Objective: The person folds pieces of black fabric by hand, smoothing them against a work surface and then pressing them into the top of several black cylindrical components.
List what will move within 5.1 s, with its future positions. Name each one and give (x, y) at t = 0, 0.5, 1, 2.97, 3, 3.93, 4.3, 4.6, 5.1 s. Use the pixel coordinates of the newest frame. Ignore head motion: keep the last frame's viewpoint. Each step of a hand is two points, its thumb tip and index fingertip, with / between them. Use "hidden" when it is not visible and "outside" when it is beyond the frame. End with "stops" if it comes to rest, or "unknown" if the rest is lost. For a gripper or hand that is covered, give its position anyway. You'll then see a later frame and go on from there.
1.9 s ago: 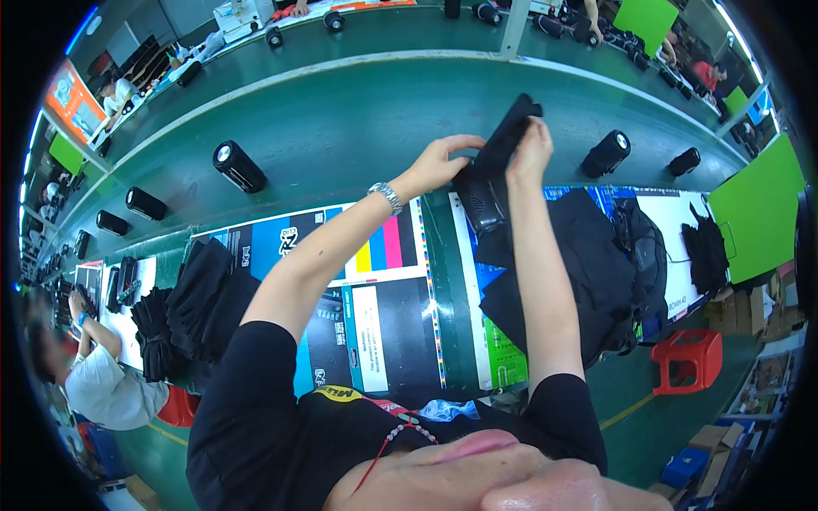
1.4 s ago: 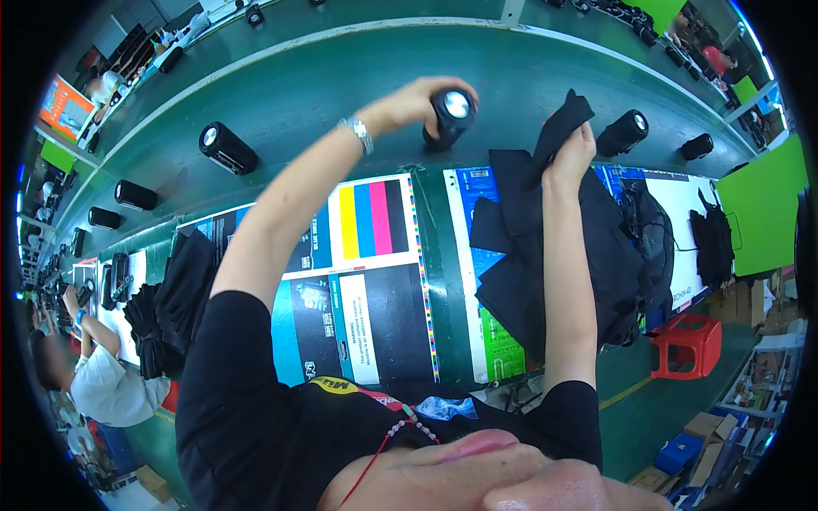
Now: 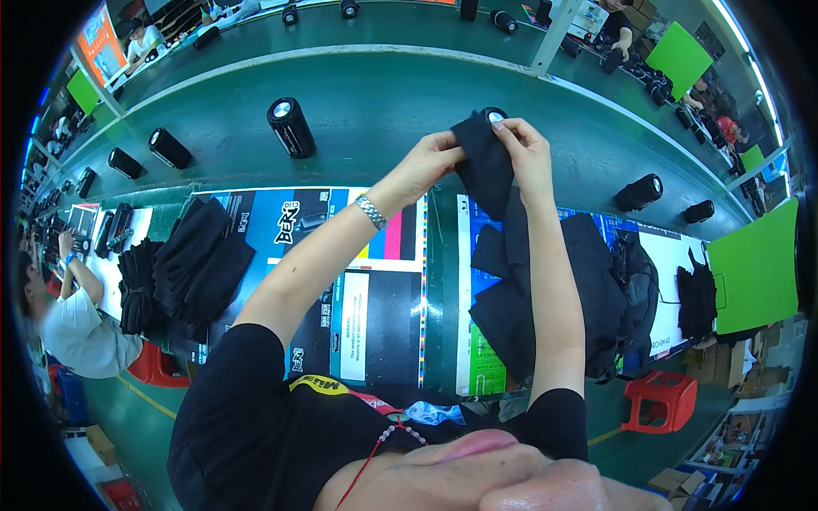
black cylindrical speaker: (493, 120) (490, 141) (487, 155) (501, 153) (497, 150) (515, 145) (533, 153) (532, 157) (550, 160)
black fabric sleeve: (484, 164) (493, 132) (493, 136) (493, 162) (488, 159) (514, 153) (537, 148) (529, 164) (551, 158)
left hand: (469, 145)/(478, 144) (470, 114)/(473, 117) (481, 119)/(480, 126) (514, 115)/(505, 106) (518, 119)/(511, 110) (500, 105)/(511, 115) (513, 95)/(540, 122) (532, 100)/(550, 129) (538, 101)/(562, 131)
right hand: (494, 124)/(491, 127) (508, 102)/(506, 107) (511, 137)/(506, 141) (491, 136)/(516, 136) (490, 135)/(513, 137) (532, 111)/(521, 114) (569, 129)/(543, 121) (566, 144)/(545, 128) (586, 138)/(567, 127)

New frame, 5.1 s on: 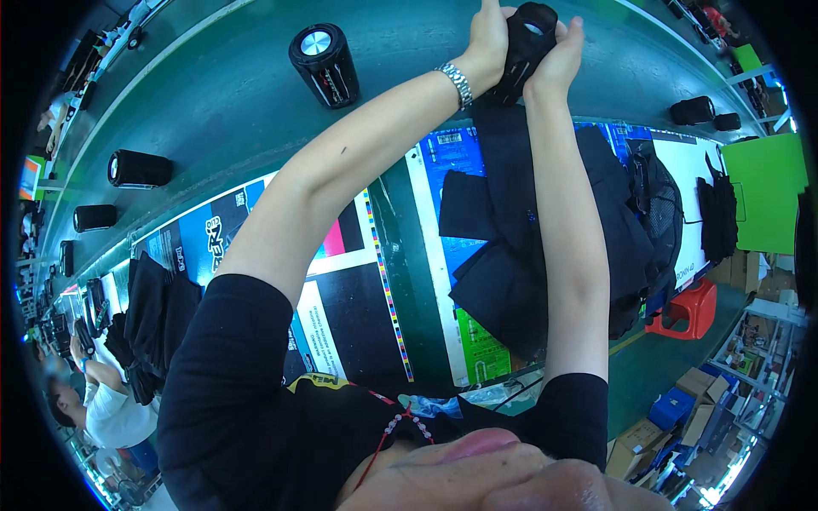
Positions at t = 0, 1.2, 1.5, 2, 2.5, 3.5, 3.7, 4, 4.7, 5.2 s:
black cylindrical speaker: (524, 54) (514, 37) (542, 49) (547, 55) (576, 57) stops
black fabric sleeve: (525, 51) (511, 43) (540, 52) (543, 59) (574, 60) stops
black fabric sleeve: hidden hidden hidden (170, 314) (273, 283) (364, 219) (438, 186) (461, 185) (505, 26) (441, 46)
left hand: outside/(534, 15) (471, 14)/(498, 40) (442, 146)/(447, 140) (203, 302)/(191, 297) (241, 233)/(245, 232) (338, 156)/(359, 144) (377, 126)/(397, 120) (421, 107)/(430, 115) outside (403, 39)/(409, 48)
right hand: (571, 22)/(541, 10) (488, 38)/(527, 36) (506, 48)/(536, 46) (528, 44)/(546, 39) (327, 210)/(324, 186) (403, 190)/(381, 189) (467, 127)/(449, 121) (480, 138)/(465, 136) (533, 11)/(533, 11) (462, 38)/(460, 45)

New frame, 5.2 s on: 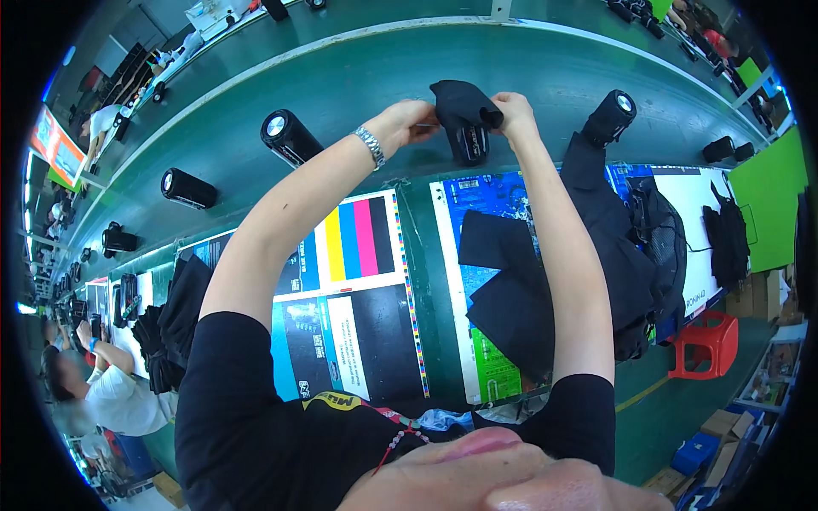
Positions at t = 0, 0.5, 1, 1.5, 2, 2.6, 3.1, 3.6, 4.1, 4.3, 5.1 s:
black cylindrical speaker: (468, 135) (493, 129) (511, 124) (497, 110) (496, 104) (516, 115) (539, 116) (554, 115) (468, 109) stops
black fabric sleeve: (465, 107) (487, 137) (508, 139) (500, 117) (500, 108) (516, 119) (549, 107) (559, 110) (438, 116) stops
flat black fabric piece: (584, 164) (584, 164) (584, 164) (584, 164) (584, 164) (584, 164) (584, 164) (584, 164) (584, 164) (624, 175) (529, 262)
left hand: (435, 101)/(440, 109) (473, 103)/(473, 113) (490, 118)/(481, 108) (464, 61)/(514, 79) (440, 79)/(473, 74) (515, 77)/(512, 88) (545, 79)/(536, 80) (525, 62)/(549, 82) (518, 78)/(530, 93) (507, 108)/(516, 116) (185, 304)/(179, 298)
right hand: (483, 100)/(482, 106) (522, 122)/(514, 124) (535, 136)/(529, 140) (531, 110)/(513, 111) (535, 90)/(530, 101) (508, 91)/(520, 84) (524, 90)/(527, 93) (574, 69)/(543, 71) (614, 127)/(622, 128) (632, 146)/(638, 148) (552, 245)/(557, 233)

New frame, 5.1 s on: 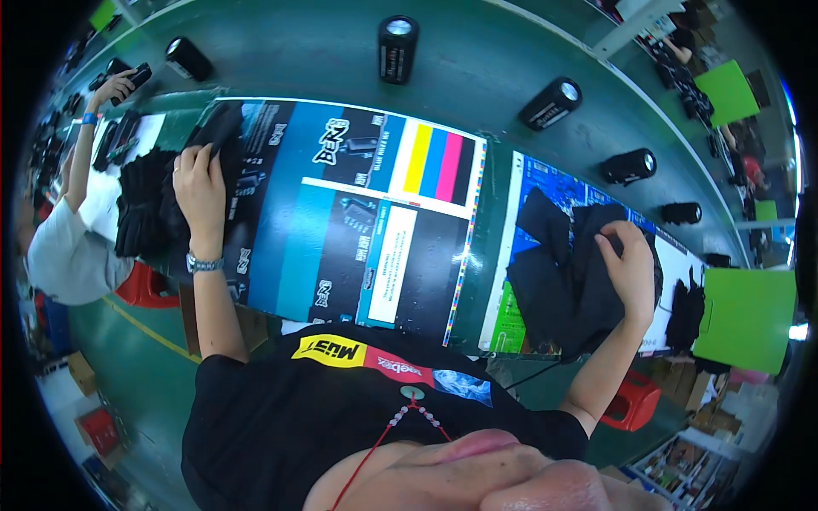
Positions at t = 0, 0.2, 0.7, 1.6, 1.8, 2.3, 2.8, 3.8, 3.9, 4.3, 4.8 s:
black cylindrical speaker: (551, 103) (551, 103) (551, 103) (551, 103) (551, 103) (551, 103) (597, 149) (605, 120) (628, 125) (611, 138) (605, 137)
black fabric sleeve: (217, 143) (219, 147) (469, 172) (599, 117) (598, 111) (592, 134) (585, 144) (598, 118) (622, 123) (598, 136) (595, 134)
left hand: (214, 153)/(210, 144) (200, 133)/(202, 120) (451, 139)/(456, 146) (576, 90)/(571, 89) (582, 87)/(577, 91) (581, 113)/(577, 118) (590, 119)/(583, 125) (571, 77)/(599, 87) (555, 90)/(572, 110) (626, 103)/(624, 104) (622, 115)/(609, 107)
right hand: (600, 242)/(605, 235) (526, 209)/(532, 190) (474, 160)/(479, 144) (621, 122)/(622, 114) (615, 107)/(613, 103) (600, 121)/(594, 123) (605, 140)/(598, 138) (629, 125)/(606, 126) (634, 123)/(640, 128) (600, 123)/(628, 117) (610, 122)/(604, 125)

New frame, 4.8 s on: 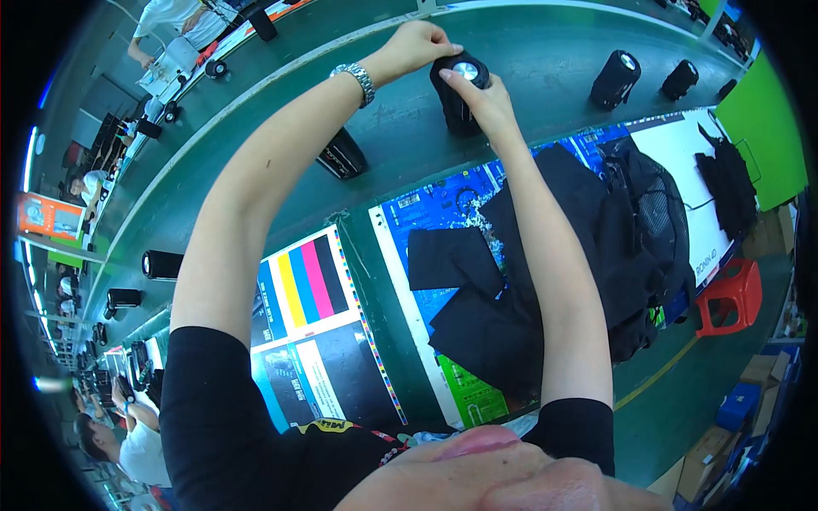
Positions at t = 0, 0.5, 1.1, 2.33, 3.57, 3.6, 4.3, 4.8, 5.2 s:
black cylindrical speaker: (461, 95) (484, 99) (492, 96) (354, 130) (295, 189) (295, 189) (295, 189) (343, 165) (369, 138)
black fabric sleeve: (460, 97) (480, 93) (492, 102) (376, 121) (254, 223) (254, 223) hidden hidden hidden
black fabric sleeve: hidden hidden hidden (190, 358) (327, 311) (331, 309) (352, 123) (377, 127) (405, 138)
left hand: (464, 50)/(445, 57) (487, 57)/(471, 58) (462, 58)/(486, 63) (182, 360)/(180, 359) (271, 295)/(291, 279) (281, 292)/(302, 278) (330, 121)/(342, 119) (361, 86)/(376, 101) (379, 116)/(379, 112)
right hand: (448, 75)/(466, 77) (465, 63)/(473, 70) (519, 54)/(504, 62) (346, 120)/(356, 74) (288, 298)/(283, 283) (293, 291)/(288, 277) (380, 97)/(376, 96) (409, 106)/(405, 110) (426, 121)/(427, 124)

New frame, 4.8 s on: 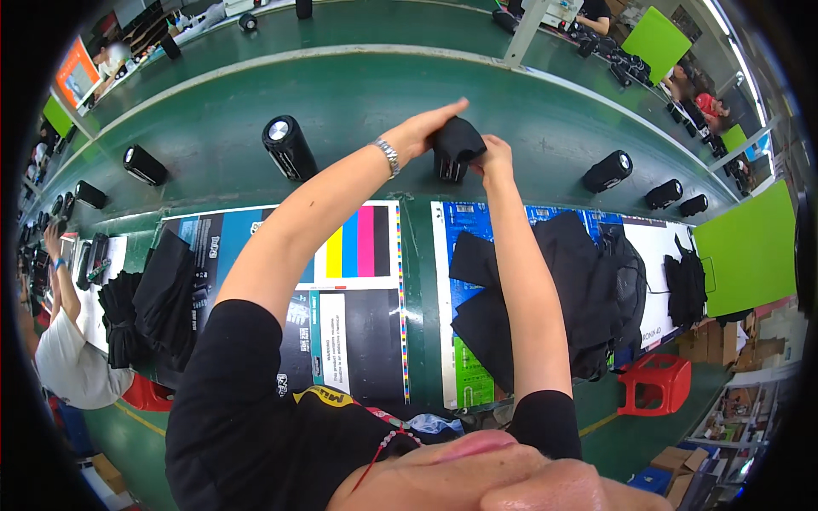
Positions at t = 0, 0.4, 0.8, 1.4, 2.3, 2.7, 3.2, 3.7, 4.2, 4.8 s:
black cylindrical speaker: (452, 157) (466, 148) (472, 151) (447, 125) (486, 145) (479, 136) (489, 138) (481, 156) (504, 152) (496, 168)
black fabric sleeve: (458, 141) (465, 158) (471, 160) (456, 126) (488, 131) (479, 128) (487, 145) (481, 157) (503, 153) (493, 172)
bunch of black fabric sleeves: hidden hidden hidden hidden hidden hidden (167, 288) (167, 288) (158, 281) (347, 241)
left hand: (460, 103)/(460, 120) (448, 131)/(446, 127) (448, 98)/(475, 126) (399, 119)/(423, 116) (494, 109)/(485, 106) (455, 70)/(484, 86) (460, 85)/(497, 114) (453, 115)/(475, 123) (171, 272)/(159, 263) (321, 203)/(326, 194)
right hand: (478, 136)/(472, 137) (485, 153)/(482, 155) (479, 153)/(476, 154) (491, 122)/(483, 128) (459, 134)/(484, 126) (530, 95)/(495, 97) (509, 117)/(491, 117) (509, 115)/(516, 119) (531, 103)/(533, 118) (362, 216)/(358, 203)

